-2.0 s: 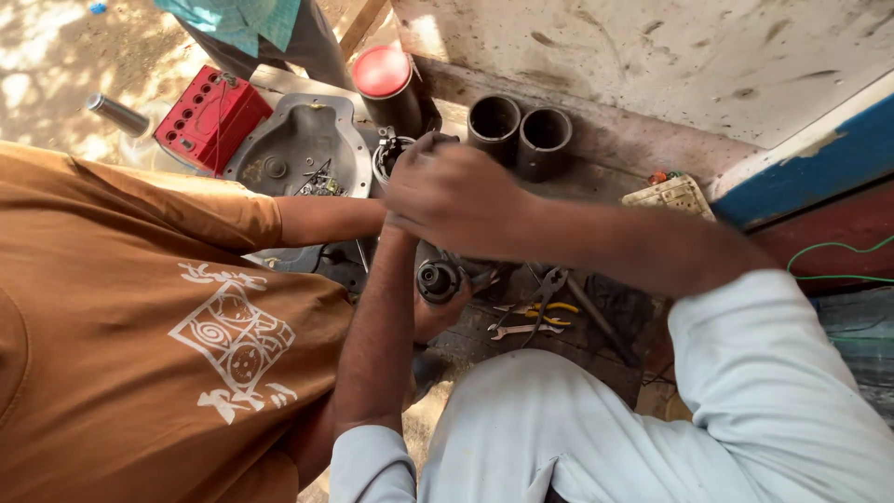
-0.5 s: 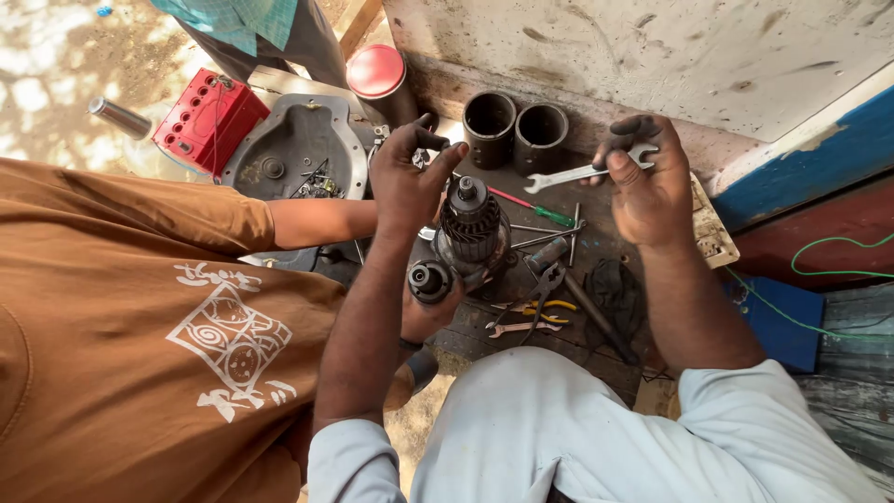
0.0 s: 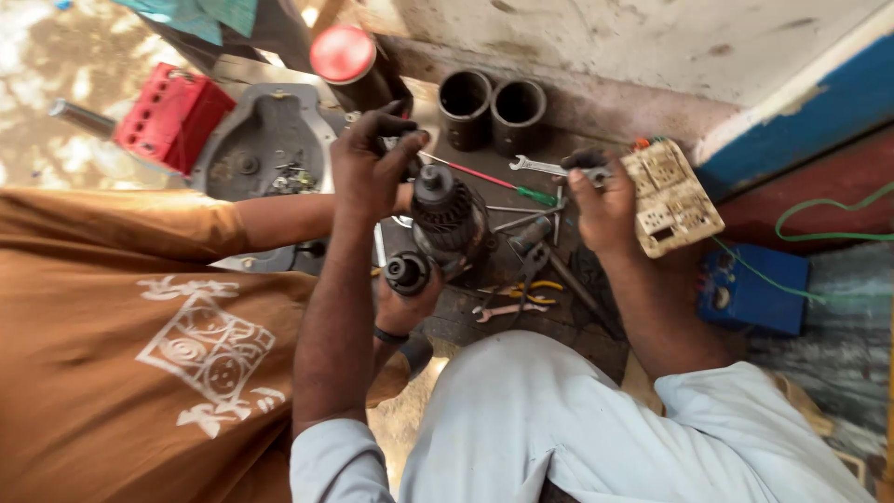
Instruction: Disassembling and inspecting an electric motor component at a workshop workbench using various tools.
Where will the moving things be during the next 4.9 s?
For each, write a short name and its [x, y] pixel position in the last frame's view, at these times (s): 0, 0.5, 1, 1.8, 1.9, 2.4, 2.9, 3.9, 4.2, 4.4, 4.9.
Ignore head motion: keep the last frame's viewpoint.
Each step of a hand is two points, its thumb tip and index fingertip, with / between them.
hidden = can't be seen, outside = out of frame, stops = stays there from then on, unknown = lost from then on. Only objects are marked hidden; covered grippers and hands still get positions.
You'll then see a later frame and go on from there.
small silver open-ended wrench: [556, 169] [531, 192] [492, 174] stops
long dark through-bolt: [387, 129] [369, 123] [361, 124] [384, 126] [384, 128] [384, 134] [368, 126] [361, 132] [386, 132] stops
dark cloth rag: [592, 286] [592, 286] [592, 286] [592, 286] [592, 286] [592, 286] [592, 286] [592, 286] [592, 286] [592, 286] [589, 239]
left hand: [422, 138]/[409, 123] [400, 127]/[382, 123] [386, 124]/[379, 121] [381, 117]/[385, 98] [378, 119]/[382, 103] [389, 116]/[397, 104] [397, 114]/[376, 118] [397, 121]/[383, 112] [380, 129]/[385, 110] [396, 120]/[386, 113] [390, 120]/[386, 113]
right hand: [574, 171]/[577, 161] [541, 190]/[545, 183] [540, 250]/[556, 220] [542, 275]/[561, 246] [541, 275]/[560, 245] [543, 273]/[563, 246] [544, 276]/[565, 248] [544, 277]/[563, 249] [544, 278]/[563, 249] [541, 278]/[563, 251] [582, 262]/[597, 242]

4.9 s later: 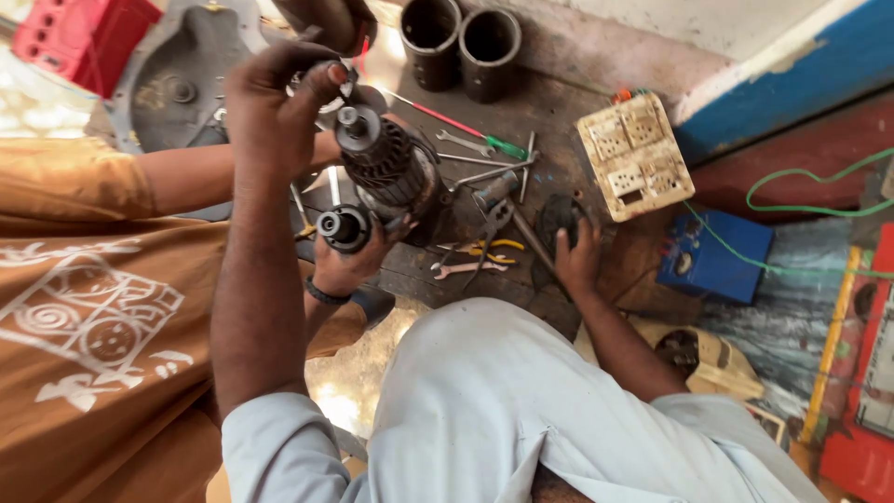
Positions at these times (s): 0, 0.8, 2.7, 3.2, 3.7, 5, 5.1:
long dark through-bolt: [332, 81] [336, 59] hidden hidden hidden [293, 45] [288, 42]
dark cloth rag: [563, 224] [569, 186] hidden [751, 366] [735, 347] [696, 334] [696, 334]
left hand: [344, 70]/[340, 60] [344, 50]/[337, 46] [340, 186]/[370, 175] [305, 166]/[345, 165] [298, 173]/[329, 172] [331, 64]/[308, 50] [328, 58]/[298, 54]
right hand: [558, 231]/[575, 211] [580, 207]/[588, 196] unknown

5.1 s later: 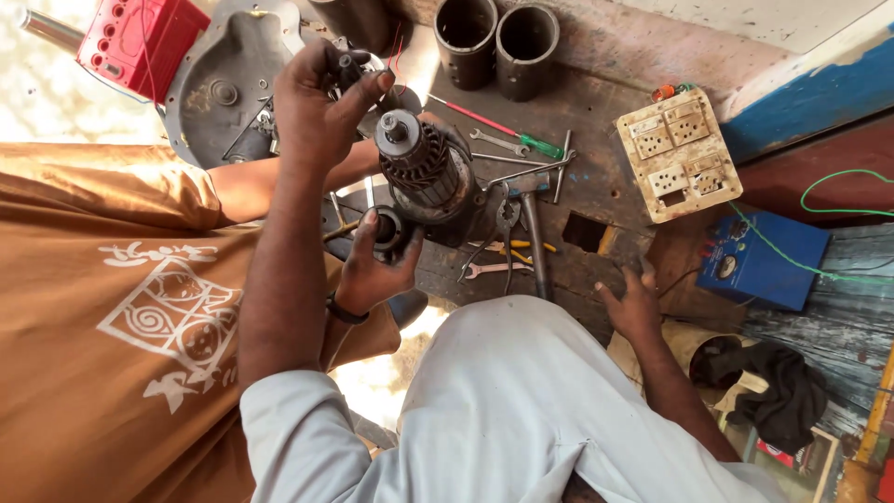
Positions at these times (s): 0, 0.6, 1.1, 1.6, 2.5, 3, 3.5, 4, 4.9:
long dark through-bolt: [349, 67] [296, 35] [268, 94] hidden hidden hidden hidden hidden hidden
hammer with dark handle: [535, 235] [535, 235] [535, 235] [535, 235] [535, 235] [535, 235] [535, 235] [535, 235] [569, 232]
motor armature with shaft: [413, 156] [413, 156] [413, 156] [413, 156] [413, 156] [413, 156] [459, 169] [450, 175] [438, 188]
left hand: [390, 83]/[358, 78] [296, 30]/[293, 15] [265, 101]/[263, 98] [293, 107]/[245, 46] [468, 401]/[439, 369] [489, 368]/[448, 337] [440, 283]/[360, 259] [488, 255]/[401, 223] [487, 222]/[370, 148]
right hand: [598, 286]/[621, 265] [595, 285]/[618, 265] [598, 287]/[623, 269] [571, 285]/[593, 258] [559, 254]/[576, 221] [495, 237]/[507, 137] [469, 229]/[497, 108] [550, 187]/[562, 170] [558, 241]/[569, 227]

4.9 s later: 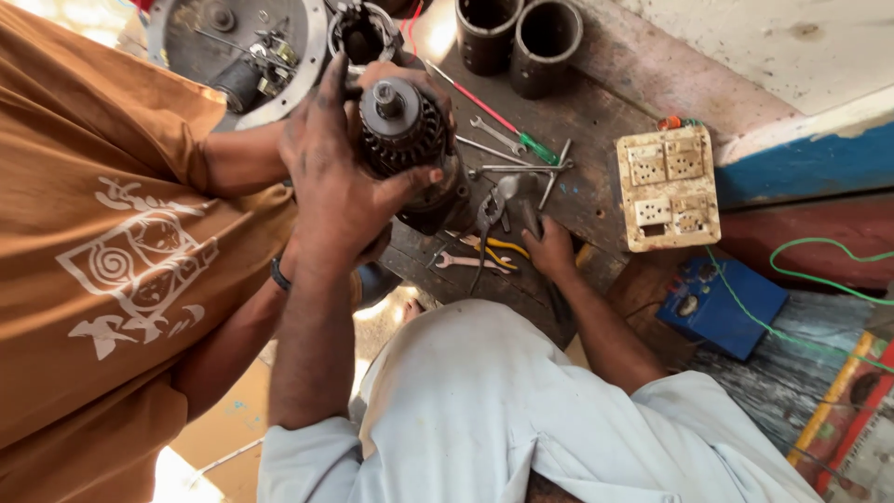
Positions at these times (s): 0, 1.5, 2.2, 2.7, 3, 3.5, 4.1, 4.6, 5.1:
hammer with dark handle: [535, 226] [549, 233] [544, 246] [533, 240] [525, 235] [508, 227] stops
motor armature with shaft: [402, 133] [350, 90] [396, 93] [430, 70] [439, 66] [487, 47] [514, 30] [497, 43] [485, 55]
dark motor drive housing with plunger: [430, 204] [430, 204] [430, 204] [430, 204] [430, 204] [418, 190] [413, 188] [400, 200] [408, 194]
left hand: [443, 181]/[335, 64] [399, 107]/[306, 54] [433, 111]/[348, 52] [452, 108]/[365, 47] [457, 110]/[360, 37] [368, 175]/[347, 145] [361, 204]/[350, 172] [319, 213]/[313, 194] [410, 219]/[341, 161]
right hand: [523, 232]/[537, 221] [530, 236]/[551, 212] [506, 209]/[535, 168] [395, 173]/[448, 75] [393, 161]/[434, 73] [429, 141]/[481, 26] [456, 125]/[507, 21] [452, 131]/[512, 22] [438, 142]/[510, 30]

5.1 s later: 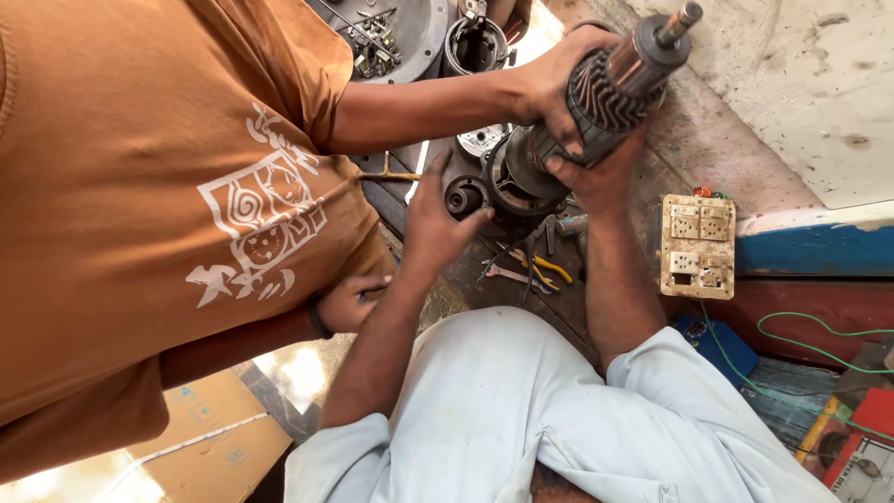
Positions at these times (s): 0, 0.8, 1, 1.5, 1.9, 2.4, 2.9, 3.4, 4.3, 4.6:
motor armature with shaft: [608, 98] [608, 97] [600, 116] [594, 111] [583, 117] [583, 110] [600, 88] [646, 95] [634, 119] [662, 111]
dark motor drive housing with plunger: [508, 198] [518, 199] [514, 199] [523, 196] [518, 199] [514, 194] [516, 188] [529, 184] [524, 183] [529, 177]
left hand: [494, 222]/[450, 152] [503, 199]/[484, 164] [501, 200]/[485, 164] [517, 188]/[498, 156] [515, 185]/[491, 146] [498, 188]/[480, 150] [495, 189]/[475, 150] [502, 188]/[489, 150] [505, 191]/[499, 157] [508, 189]/[500, 156]
right hand: [553, 159]/[645, 83] [551, 161]/[648, 85] [548, 174]/[662, 98] [544, 169]/[655, 96] [539, 172]/[651, 90] [534, 175]/[642, 98] [550, 154]/[630, 78] [600, 136]/[646, 85] [594, 156]/[648, 100] [627, 142]/[656, 101]

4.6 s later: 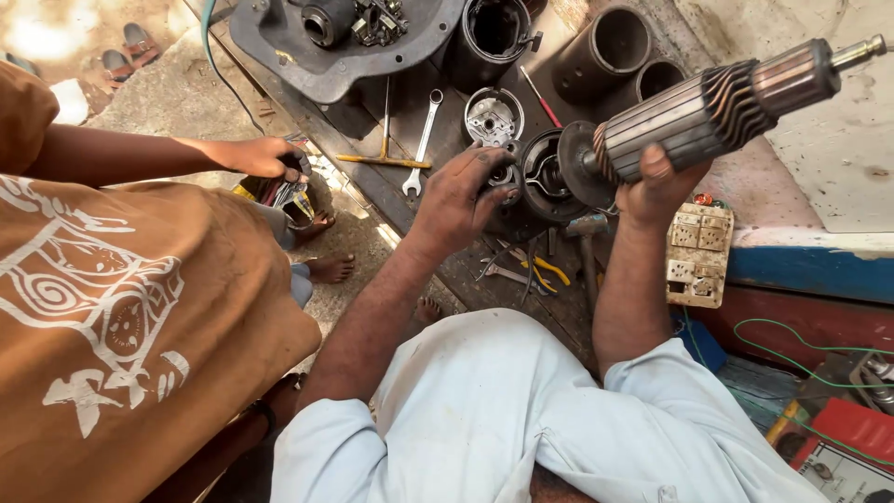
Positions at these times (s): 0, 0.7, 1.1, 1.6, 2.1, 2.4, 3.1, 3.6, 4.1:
motor armature with shaft: [698, 119] [697, 113] [684, 114] [661, 130] [617, 167] [646, 155] [647, 145] [665, 151] [679, 181]
dark motor drive housing with plunger: [541, 184] [535, 175] [533, 171] [534, 205] [527, 217] [531, 224] [529, 218] [544, 221] [573, 231]
left hand: [513, 193]/[509, 154] [545, 173]/[527, 153] [553, 174]/[535, 151] [501, 185]/[502, 157] [516, 214]/[506, 180] [507, 199]/[512, 179] [517, 221]/[509, 170] [517, 230]/[510, 183] [554, 260]/[546, 212]
right hand: [654, 152]/[692, 103] [655, 140]/[690, 93] [642, 148]/[681, 95] [614, 173]/[674, 112] [572, 212]/[629, 133] [597, 199]/[658, 115] [599, 191]/[650, 113] [626, 196]/[689, 122] [644, 221]/[684, 150]

